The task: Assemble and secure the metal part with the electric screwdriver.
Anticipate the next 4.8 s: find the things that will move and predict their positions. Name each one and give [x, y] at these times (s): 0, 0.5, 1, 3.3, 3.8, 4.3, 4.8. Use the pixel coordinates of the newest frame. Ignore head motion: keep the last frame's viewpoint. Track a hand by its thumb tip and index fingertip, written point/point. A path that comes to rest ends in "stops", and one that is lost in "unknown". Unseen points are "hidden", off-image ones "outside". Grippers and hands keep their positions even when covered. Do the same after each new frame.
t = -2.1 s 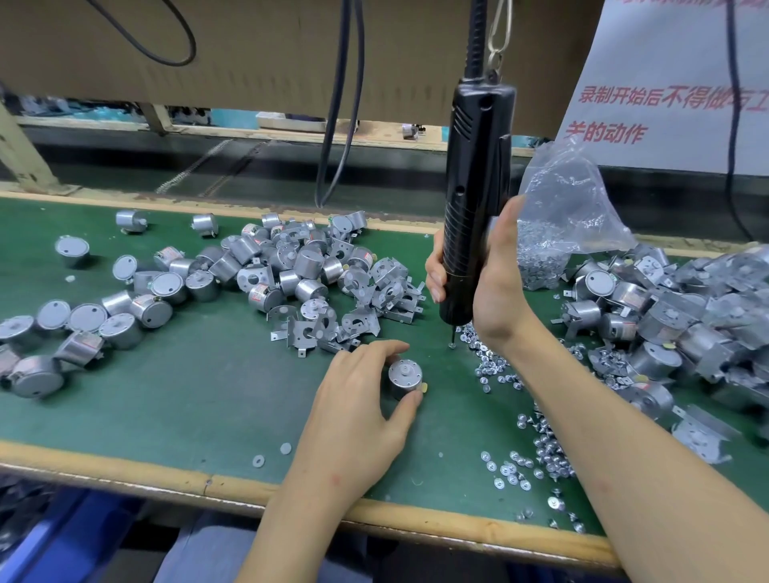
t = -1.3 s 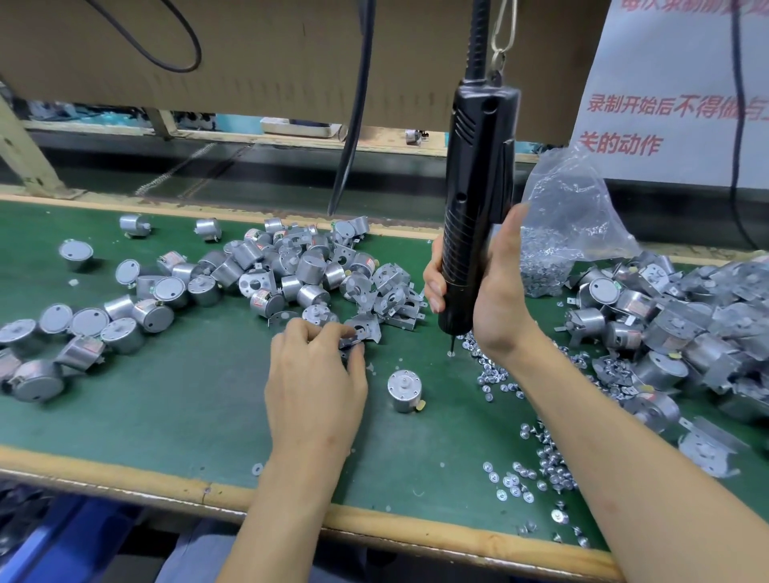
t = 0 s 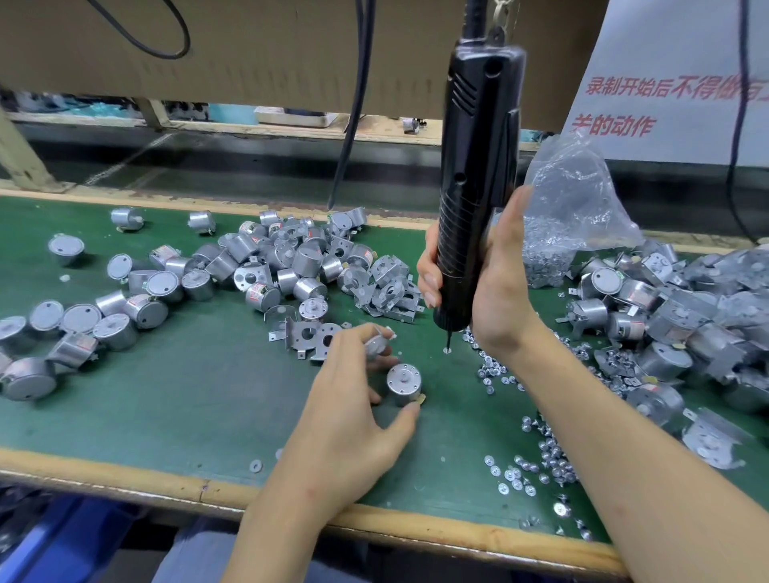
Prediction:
black electric screwdriver: [475, 186] [474, 184] [473, 182] hidden hidden [475, 167] [511, 170]
small round silver motor: [404, 383] [404, 383] [404, 383] [404, 393] [403, 392] [406, 389] [438, 419]
flat metal mounting bracket: [379, 345] [407, 370] [393, 367] [399, 386] [400, 386] [402, 378] [436, 408]
left hand: [417, 398]/[399, 340] [393, 363]/[402, 352] [415, 383]/[398, 346] [413, 404]/[412, 376] [406, 400]/[400, 379] [418, 403]/[404, 352] [448, 440]/[445, 382]

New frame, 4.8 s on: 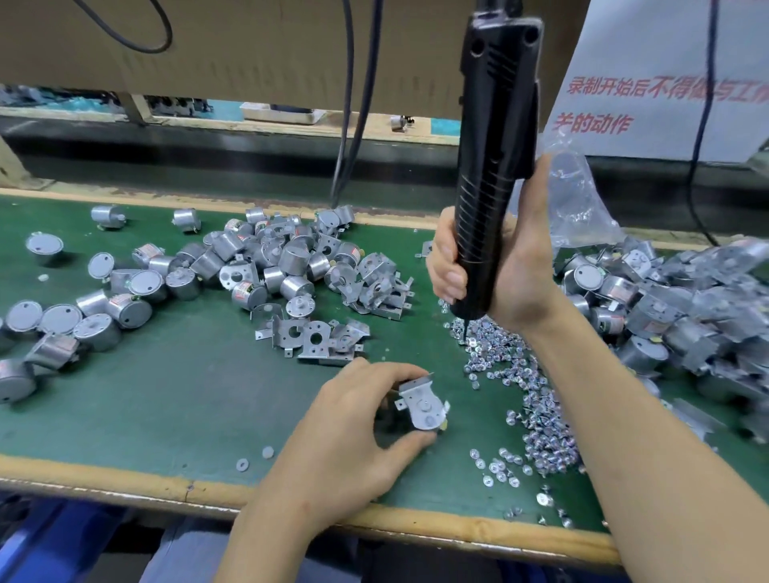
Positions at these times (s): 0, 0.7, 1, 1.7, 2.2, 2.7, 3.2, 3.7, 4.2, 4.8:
black electric screwdriver: [493, 168] [492, 177] [485, 185] [477, 188] [469, 194] [468, 160] [442, 180] [440, 181] [430, 188] [409, 182]
small round silver motor: [424, 414] [397, 385] stops
flat metal mounting bracket: [422, 403] [395, 376] stops
tiny silver screw: hidden hidden hidden [440, 340] [440, 343] [426, 345] [393, 365] [388, 365] stops
left hand: [434, 434]/[431, 378] [410, 404]/[401, 358] [409, 402]/[399, 357] [409, 402]/[401, 358] [408, 401]/[401, 360] [409, 403]/[400, 356] [404, 402]/[399, 354] [406, 400]/[401, 354] [404, 398]/[402, 356] [405, 398]/[399, 364]
right hand: [529, 157]/[448, 261] [529, 185]/[445, 256] [520, 193]/[439, 262] [512, 192]/[429, 267] [507, 187]/[425, 267] [505, 179]/[415, 260] [487, 204]/[383, 276] [482, 204]/[382, 276] [464, 209]/[374, 287] [438, 199]/[365, 291]

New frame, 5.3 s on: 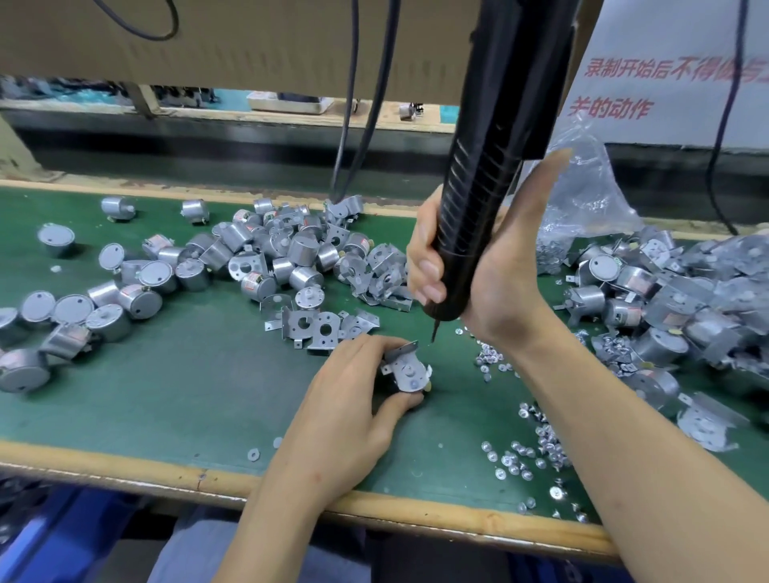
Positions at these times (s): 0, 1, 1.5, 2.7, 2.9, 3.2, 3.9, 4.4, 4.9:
black electric screwdriver: [495, 138] [422, 174] [428, 167] [498, 172] [487, 185] [480, 190] [485, 181] [481, 185] [480, 185]
small round silver motor: [408, 379] outside hidden hidden hidden hidden hidden hidden hidden
flat metal mounting bracket: [406, 368] outside hidden hidden hidden hidden hidden hidden hidden
small round silver motor: [309, 297] [309, 297] [309, 297] [331, 273] [410, 343] [424, 389] [414, 377] stops
left hand: [418, 394]/[414, 349] outside [566, 326]/[565, 337] [342, 261]/[327, 287] [430, 345]/[388, 352] [457, 402]/[412, 386] [441, 386]/[401, 367] [432, 386]/[404, 365] [403, 356]/[375, 348]
right hand: [531, 169]/[427, 252] [476, 185]/[426, 244] [449, 177]/[403, 249] [548, 166]/[451, 249] [535, 175]/[443, 257] [524, 182]/[439, 260] [525, 184]/[441, 261] [519, 187]/[441, 261] [516, 188]/[440, 261]

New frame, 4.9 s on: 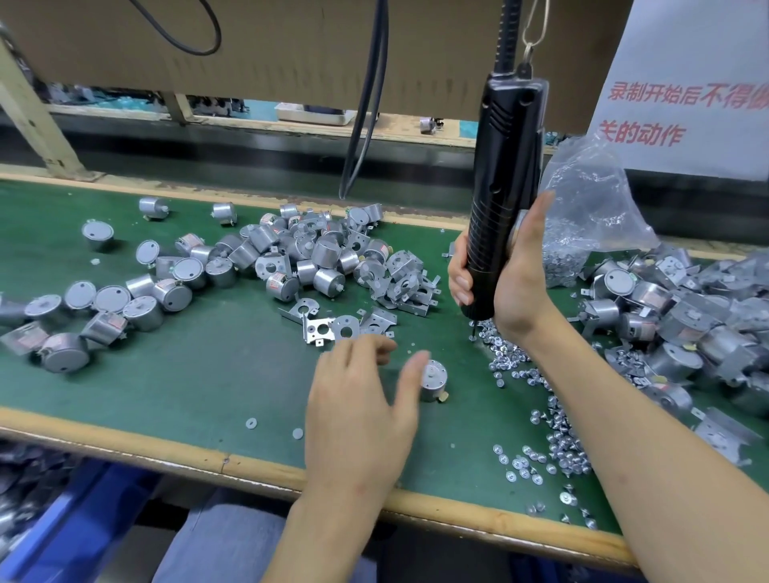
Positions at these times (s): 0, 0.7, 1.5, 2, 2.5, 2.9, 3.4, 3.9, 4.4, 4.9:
black electric screwdriver: [501, 196] [498, 191] [497, 189] [496, 188] [498, 181] [540, 161] [509, 181] [507, 181] [504, 185] [490, 195]
flat metal mounting bracket: [345, 328] [348, 354] [373, 355] [373, 380] [399, 359] [428, 367] [429, 371] stops
tiny silver screw: [471, 339] [468, 341] [468, 342] [468, 341] [468, 342] [460, 347] [445, 379] [444, 379] [440, 384] [437, 386]
left hand: [421, 356]/[393, 348] [363, 343]/[351, 363] [448, 387]/[426, 344] [365, 391]/[378, 321] [417, 382]/[399, 332] [447, 393]/[422, 345] [445, 396]/[426, 350] [443, 396]/[427, 353] [442, 395]/[431, 351] [444, 394]/[431, 362]
right hand: [536, 200]/[459, 267] [537, 200]/[455, 268] [529, 198]/[452, 265] [538, 191]/[451, 266] [534, 190]/[451, 265] [569, 185]/[470, 266] [539, 193]/[445, 296] [532, 199]/[443, 299] [535, 203]/[440, 301] [522, 203]/[428, 307]

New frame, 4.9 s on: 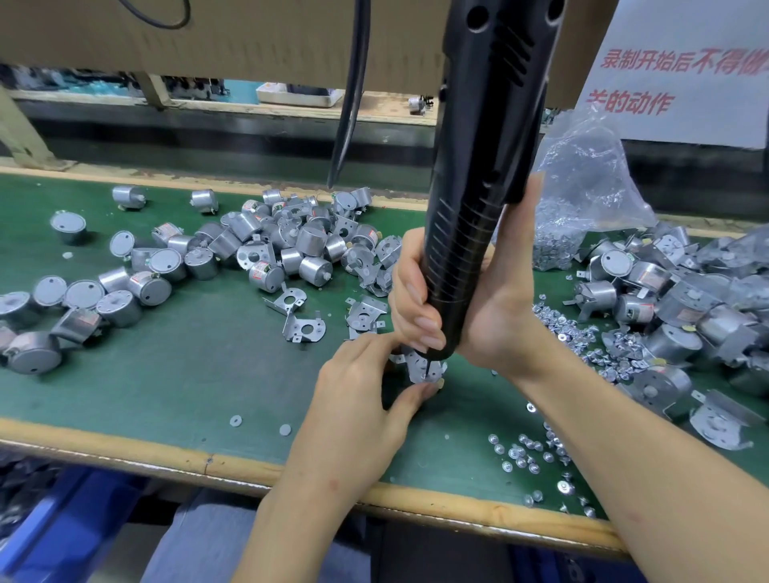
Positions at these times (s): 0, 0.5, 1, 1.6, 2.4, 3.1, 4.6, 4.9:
black electric screwdriver: [481, 168] [469, 178] [459, 176] [532, 118] [501, 165] [505, 163] [496, 163] [492, 164]
right hand: [516, 176]/[415, 294] [506, 178]/[410, 311] [506, 181]/[408, 310] [568, 150]/[456, 248] [538, 167]/[449, 235] [541, 166]/[451, 233] [533, 171]/[439, 239] [529, 167]/[438, 238]

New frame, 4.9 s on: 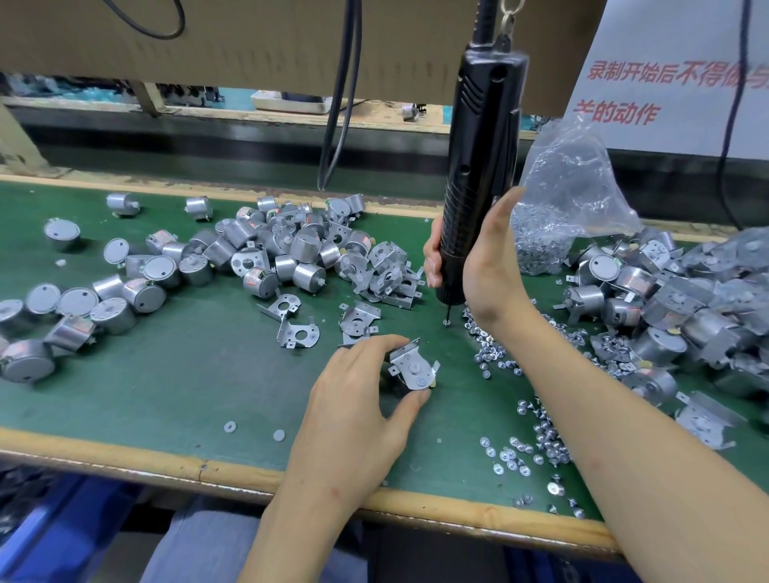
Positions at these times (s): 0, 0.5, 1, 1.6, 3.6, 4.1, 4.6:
black electric screwdriver: [479, 174] [489, 149] [463, 163] [453, 164] [515, 145] [442, 180] [459, 143]
small round silver motor: [415, 375] [421, 381] [421, 382] [422, 382] [466, 344] outside hidden
flat metal mounting bracket: [412, 364] [420, 372] [420, 373] [421, 373] [459, 330] outside hidden
tiny silver screw: [447, 322] [431, 347] [421, 360] [417, 363] hidden hidden hidden
left hand: [427, 391]/[414, 348] [430, 400]/[424, 351] [429, 399]/[421, 350] [430, 395]/[420, 347] [492, 361]/[463, 303] outside [569, 287]/[578, 289]
right hand: [514, 177]/[429, 245] [528, 168]/[427, 254] [512, 184]/[405, 269] [497, 187]/[401, 274] [559, 120]/[455, 228] [487, 205]/[429, 249] [482, 224]/[405, 253]

